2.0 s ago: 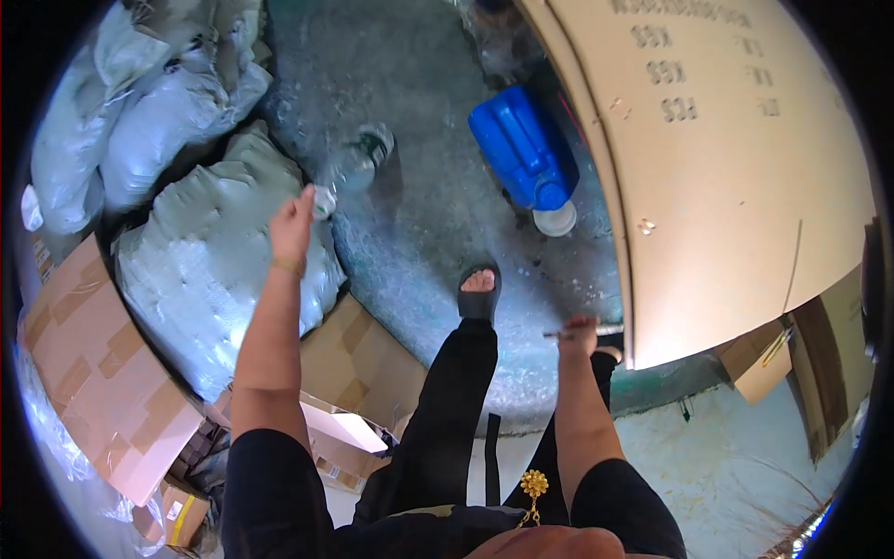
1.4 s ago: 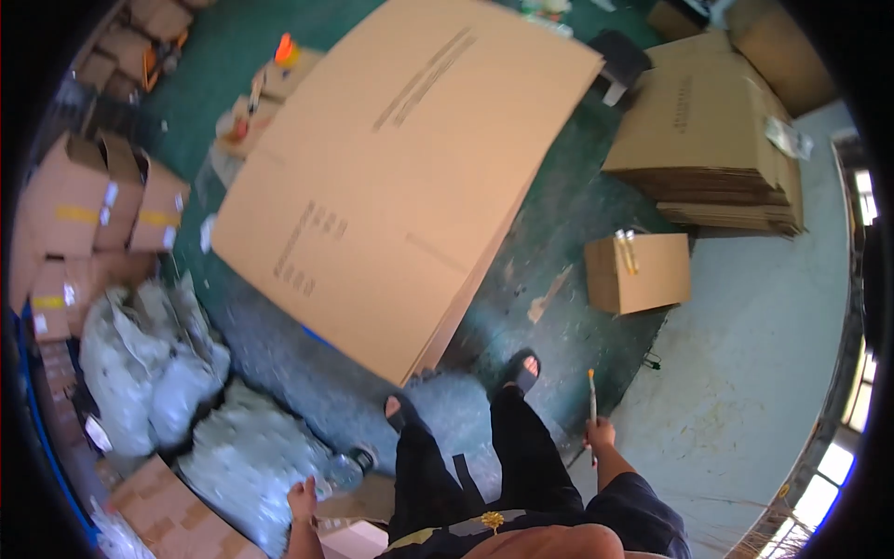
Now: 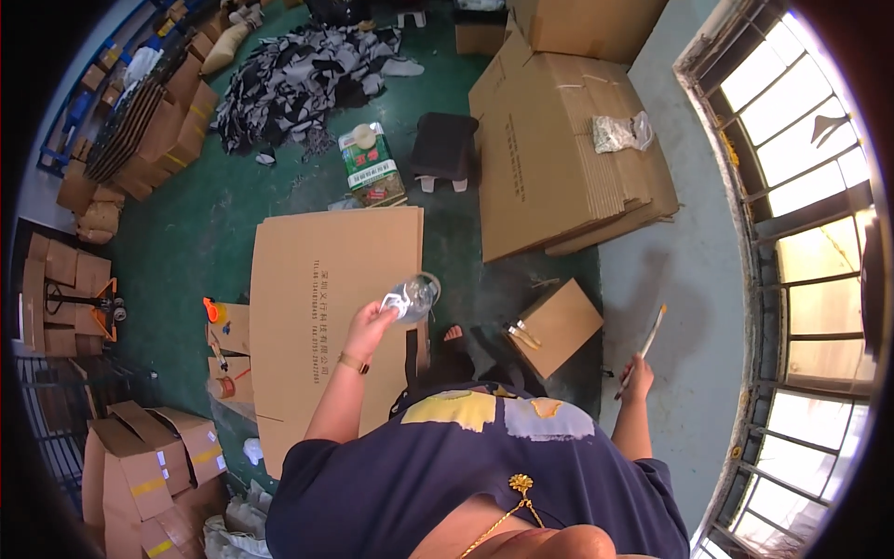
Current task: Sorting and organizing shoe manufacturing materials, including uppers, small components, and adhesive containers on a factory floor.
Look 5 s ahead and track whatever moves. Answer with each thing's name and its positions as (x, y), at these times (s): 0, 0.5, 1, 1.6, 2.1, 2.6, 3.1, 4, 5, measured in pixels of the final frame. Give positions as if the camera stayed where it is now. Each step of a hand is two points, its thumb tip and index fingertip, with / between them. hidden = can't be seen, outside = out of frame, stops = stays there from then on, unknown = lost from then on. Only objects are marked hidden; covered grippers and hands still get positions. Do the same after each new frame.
clear plastic water bottle: (413, 296) (420, 250) (463, 224) (439, 218) (443, 201) (443, 201) (443, 201) (443, 201) (442, 221)
thin glue brush: (647, 344) (656, 304) (663, 196) (665, 203) (678, 206) (682, 206) (686, 206) (676, 216) (675, 212)
left hand: (397, 311)/(394, 316) (409, 258)/(411, 260) (446, 239)/(442, 245) (436, 233)/(433, 238) (455, 222)/(445, 224) (421, 232)/(418, 229) (465, 243)/(458, 240) (502, 275)/(491, 272) (438, 240)/(434, 244)
right hand: (639, 355)/(633, 364) (648, 311)/(644, 314) (654, 211)/(660, 213) (664, 203)/(672, 205) (678, 204)/(687, 209) unknown

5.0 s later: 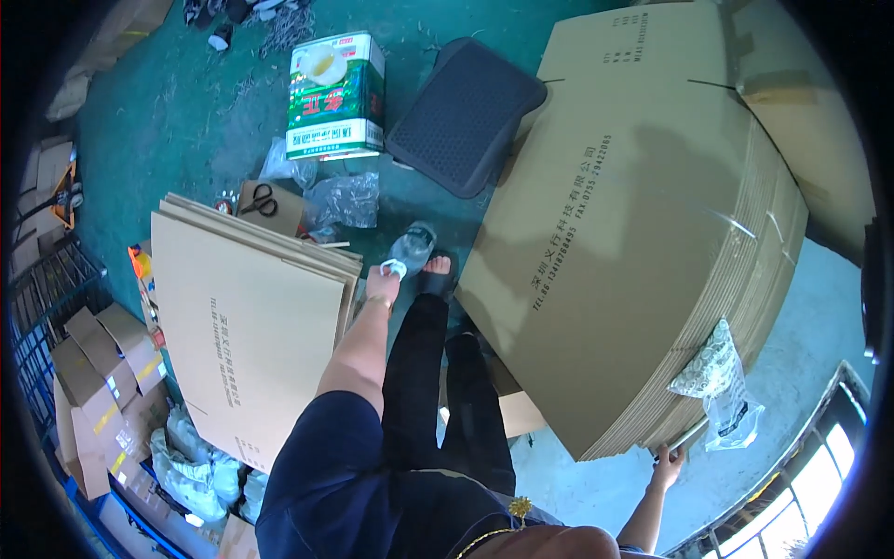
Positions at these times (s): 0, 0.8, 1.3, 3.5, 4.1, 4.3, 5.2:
clear plastic water bottle: (411, 249) (393, 262) stops
large open cardboard box: (803, 119) (803, 119) hidden hidden outside outside (321, 3)
left hand: (397, 271)/(390, 270) (376, 328)/(374, 328) (386, 203)/(381, 224) unknown
right hand: (665, 448)/(679, 446) (696, 442)/(714, 441) unknown

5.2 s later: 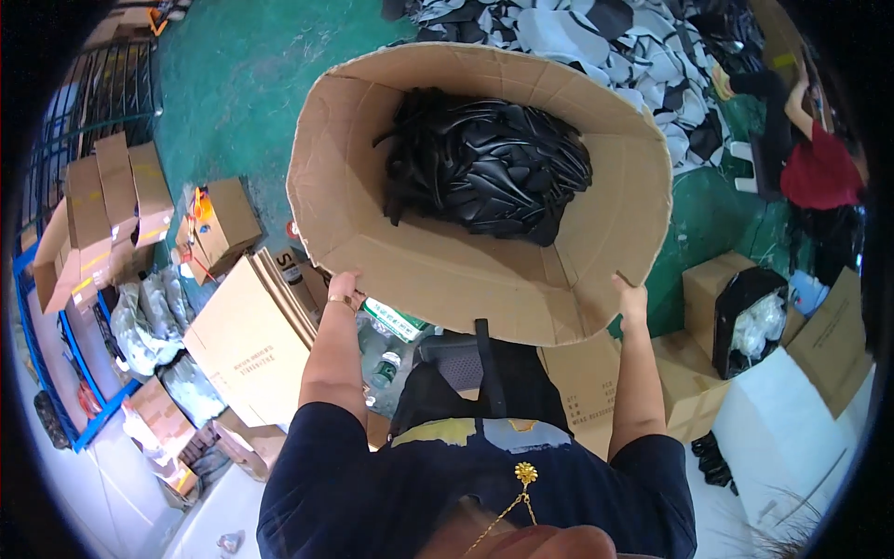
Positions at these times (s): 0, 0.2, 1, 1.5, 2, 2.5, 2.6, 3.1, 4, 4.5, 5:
large open cardboard box: (478, 196) (481, 187) (618, 188) (650, 235) (647, 226) (635, 213) (632, 206) (630, 168) stops
green adhesive tin topped with a cup: (395, 319) (395, 319) (395, 319) (395, 319) (395, 319) (395, 319) (395, 319) (395, 319) (423, 254) (425, 223) (427, 232)
bunch of black shoe pieces: (496, 177) (490, 182) (577, 165) hidden hidden hidden hidden hidden hidden hidden hidden
left hand: (360, 267)/(358, 263) (360, 262)/(358, 258) (464, 272)/(464, 232) (524, 339)/(541, 301) (493, 344)/(489, 313) (432, 394)/(427, 386) (434, 384)/(431, 381) (397, 336)/(403, 338) (377, 280)/(381, 275) (367, 252)/(369, 247) (403, 316)/(408, 314)
right hand: (620, 274)/(633, 265) (624, 269)/(626, 262) (644, 343)/(644, 337) (667, 393)/(673, 346) (706, 313)/(705, 292) (794, 248)/(772, 218) (783, 189)/(750, 159) (459, 266)/(466, 261) (470, 226)/(474, 229) (458, 203)/(465, 206) (515, 225)/(518, 211)

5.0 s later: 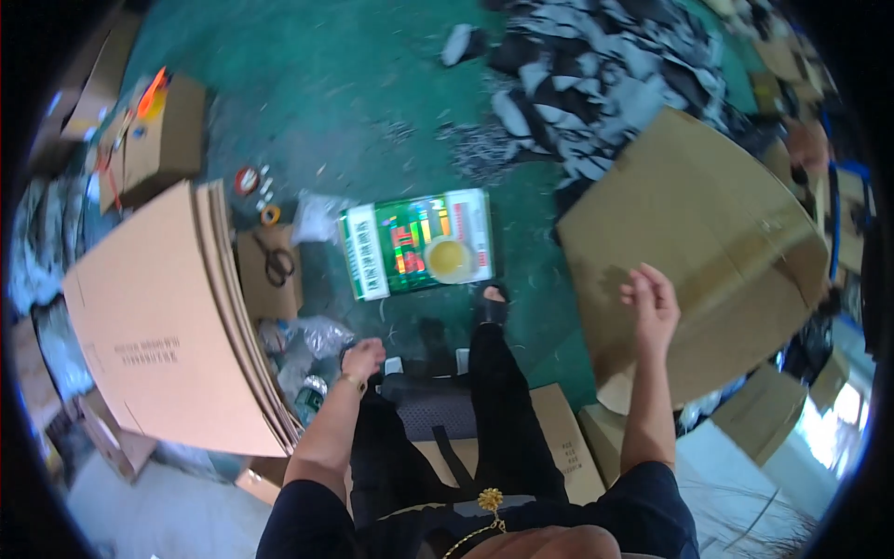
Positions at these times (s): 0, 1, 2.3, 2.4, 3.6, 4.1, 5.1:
large open cardboard box: (691, 259) (691, 259) (691, 259) (691, 259) (691, 259) (691, 259) (711, 285)
bunch of black shoe pieces: hidden (625, 263) (628, 285) (634, 288) (466, 421) (398, 325) (398, 325)
left hand: (378, 343)/(380, 341) (620, 266)/(589, 277) (650, 240)/(635, 242) (652, 243)/(638, 244) (428, 463)/(432, 436) (405, 391)/(418, 398) (667, 259)/(692, 220)
right hand: (644, 282)/(643, 267) (674, 303)/(659, 299) (683, 318)/(667, 300) (687, 320)/(671, 301) (525, 377)/(494, 362) (434, 321)/(441, 305) (656, 412)/(660, 414)

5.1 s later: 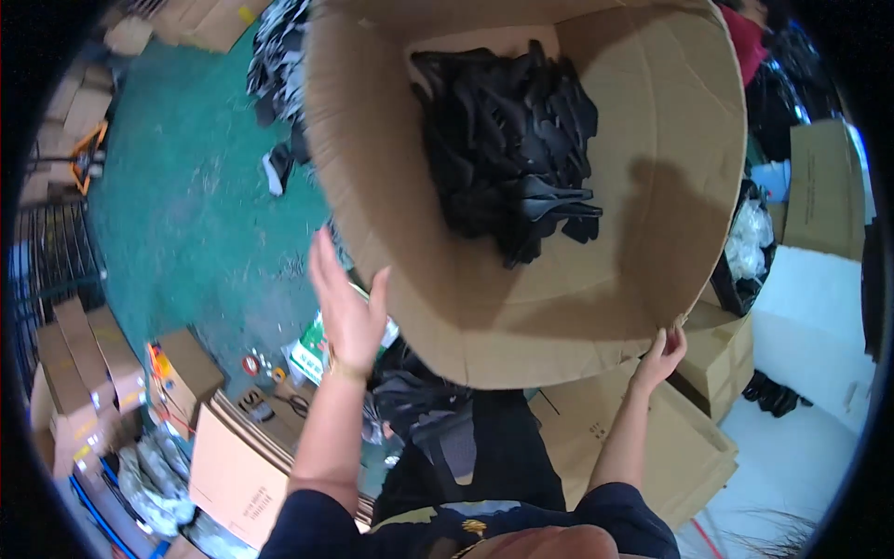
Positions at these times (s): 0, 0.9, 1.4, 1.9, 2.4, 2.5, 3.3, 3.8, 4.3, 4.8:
large open cardboard box: (524, 189) (523, 150) (523, 150) (523, 150) (523, 150) (523, 150) (523, 150) (492, 194) (458, 165) (246, 175)
bunch of black shoe pieces: (506, 147) (499, 186) (490, 178) (655, 229) (406, 521) (388, 501) (406, 399) stops
left hand: (371, 269)/(330, 232) (443, 129)/(417, 139) (459, 144)/(443, 145) (629, 250)/(587, 196) (415, 527)/(377, 481) (391, 510)/(368, 471) (467, 426)/(484, 429) (448, 369)/(494, 367) (433, 307)/(508, 290) (315, 287)/(353, 257)
right hand: (664, 331)/(676, 327) (552, 132)/(568, 124) (532, 166)/(536, 142) unknown

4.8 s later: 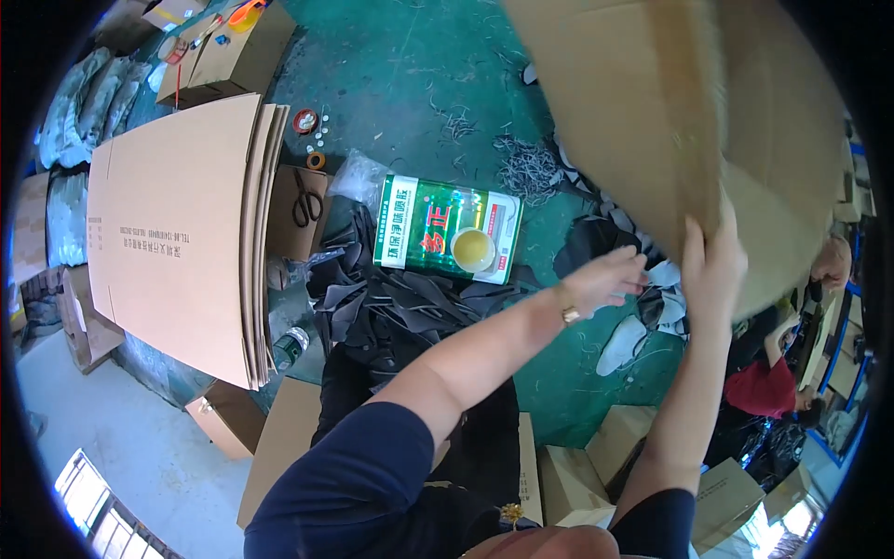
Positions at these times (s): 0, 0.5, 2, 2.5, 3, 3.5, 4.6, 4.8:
large open cardboard box: (684, 133) (570, 65) (615, 149) stops
green adhesive tin topped with a cup: (448, 229) (448, 229) (461, 230) (468, 208) (477, 204) (477, 204) (477, 204) hidden
left hand: (639, 251)/(642, 258) (383, 289)/(400, 291) (385, 200)/(404, 209) (394, 173)/(414, 180) (372, 208)/(364, 209) (367, 361)/(359, 355) (626, 346)/(619, 341) (636, 376)/(630, 370)
right hand: (700, 220)/(712, 187) (632, 95)/(622, 74) (536, 255)/(534, 261) (542, 223)/(533, 222) (561, 269)/(558, 271) (487, 437)/(497, 430) (540, 447)/(532, 441) (599, 461)/(581, 453)

